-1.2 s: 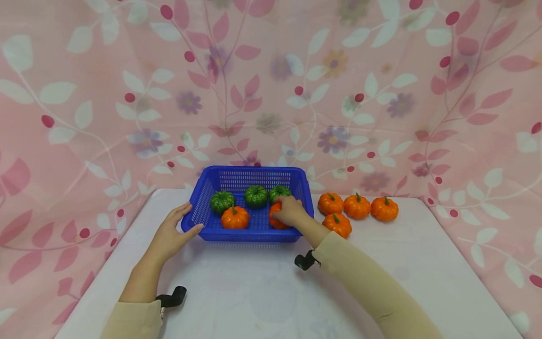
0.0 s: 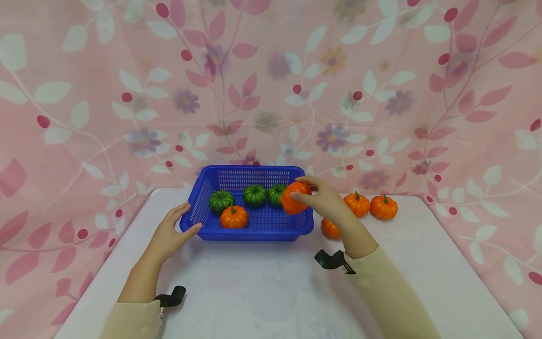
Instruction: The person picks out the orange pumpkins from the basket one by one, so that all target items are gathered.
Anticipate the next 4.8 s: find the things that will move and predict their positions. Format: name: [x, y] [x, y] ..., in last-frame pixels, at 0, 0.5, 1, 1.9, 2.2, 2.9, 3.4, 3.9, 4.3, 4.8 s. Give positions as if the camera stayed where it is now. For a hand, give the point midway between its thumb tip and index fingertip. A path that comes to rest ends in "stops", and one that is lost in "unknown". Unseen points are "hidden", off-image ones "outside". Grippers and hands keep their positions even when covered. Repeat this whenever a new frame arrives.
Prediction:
orange pumpkin: [296, 198] [342, 196] [371, 209] [369, 221] [367, 225] stops
right hand: [292, 187] [338, 187] [371, 200] [370, 215] [367, 221] [370, 230] [368, 230] [372, 228] [364, 220] [328, 200]

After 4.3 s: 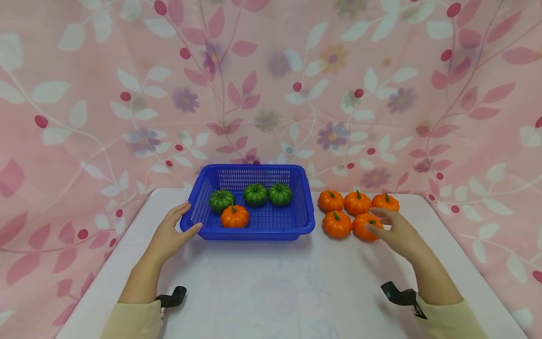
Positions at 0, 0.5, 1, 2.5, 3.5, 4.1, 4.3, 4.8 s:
orange pumpkin: [235, 217] [235, 217] [235, 217] [235, 217] [231, 219] [245, 213] [253, 208] [291, 198]
right hand: [366, 219] [329, 199] [277, 197] [234, 210] [230, 216] [242, 206] [254, 200] [294, 191]

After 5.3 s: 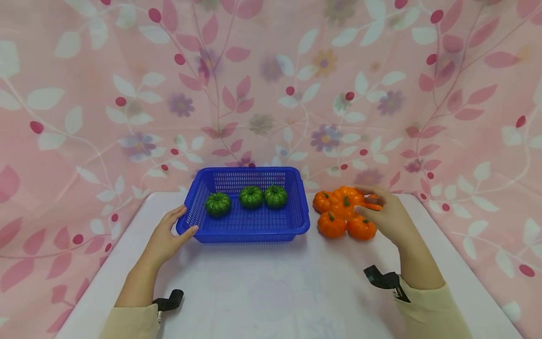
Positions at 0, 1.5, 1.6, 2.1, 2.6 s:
orange pumpkin: [347, 203] [395, 229] stops
right hand: [354, 198] [406, 226] stops

